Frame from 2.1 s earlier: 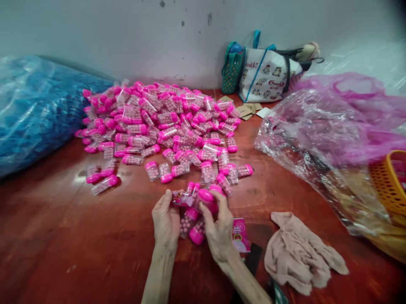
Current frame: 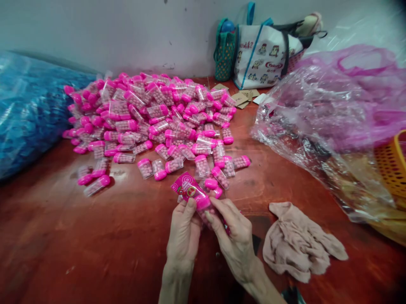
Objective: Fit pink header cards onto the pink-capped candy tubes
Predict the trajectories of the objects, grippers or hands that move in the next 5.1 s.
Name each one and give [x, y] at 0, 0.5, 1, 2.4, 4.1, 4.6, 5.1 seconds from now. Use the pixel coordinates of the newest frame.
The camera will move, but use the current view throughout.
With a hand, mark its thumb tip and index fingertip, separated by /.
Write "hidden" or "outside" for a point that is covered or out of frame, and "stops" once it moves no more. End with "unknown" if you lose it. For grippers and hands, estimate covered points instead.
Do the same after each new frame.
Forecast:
pink printed header card: [187, 187] [191, 191] [189, 184] [194, 188] [192, 190] [193, 193] [204, 194]
left hand: [197, 197]/[199, 191] [199, 209]/[203, 208] [195, 195]/[203, 195] [203, 202]/[205, 208] [196, 203]/[203, 204] [198, 209]/[202, 208] [206, 213]/[208, 210]
right hand: [212, 216]/[206, 198] [210, 215]/[204, 205] [206, 217]/[199, 218] [208, 213]/[205, 228] [206, 211]/[204, 227] [203, 215]/[198, 225] [210, 204]/[201, 211]

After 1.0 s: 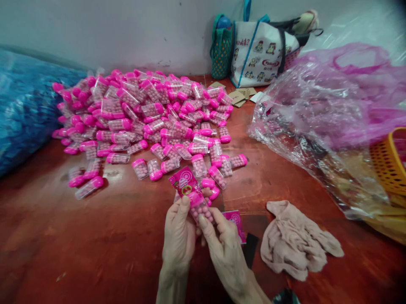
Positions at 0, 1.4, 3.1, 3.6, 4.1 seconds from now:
pink-capped candy tube: [200, 209] [201, 210] [198, 211] [198, 211] [204, 217]
pink printed header card: [185, 184] [191, 188] [188, 191] [189, 194] [201, 194]
left hand: [191, 196]/[200, 195] [199, 203]/[201, 209] [193, 204]/[200, 205] [195, 210]/[199, 209] [203, 214]/[205, 211]
right hand: [202, 218]/[195, 219] [204, 214]/[202, 230] [203, 212]/[201, 229] [200, 216]/[194, 226] [207, 205]/[197, 212]

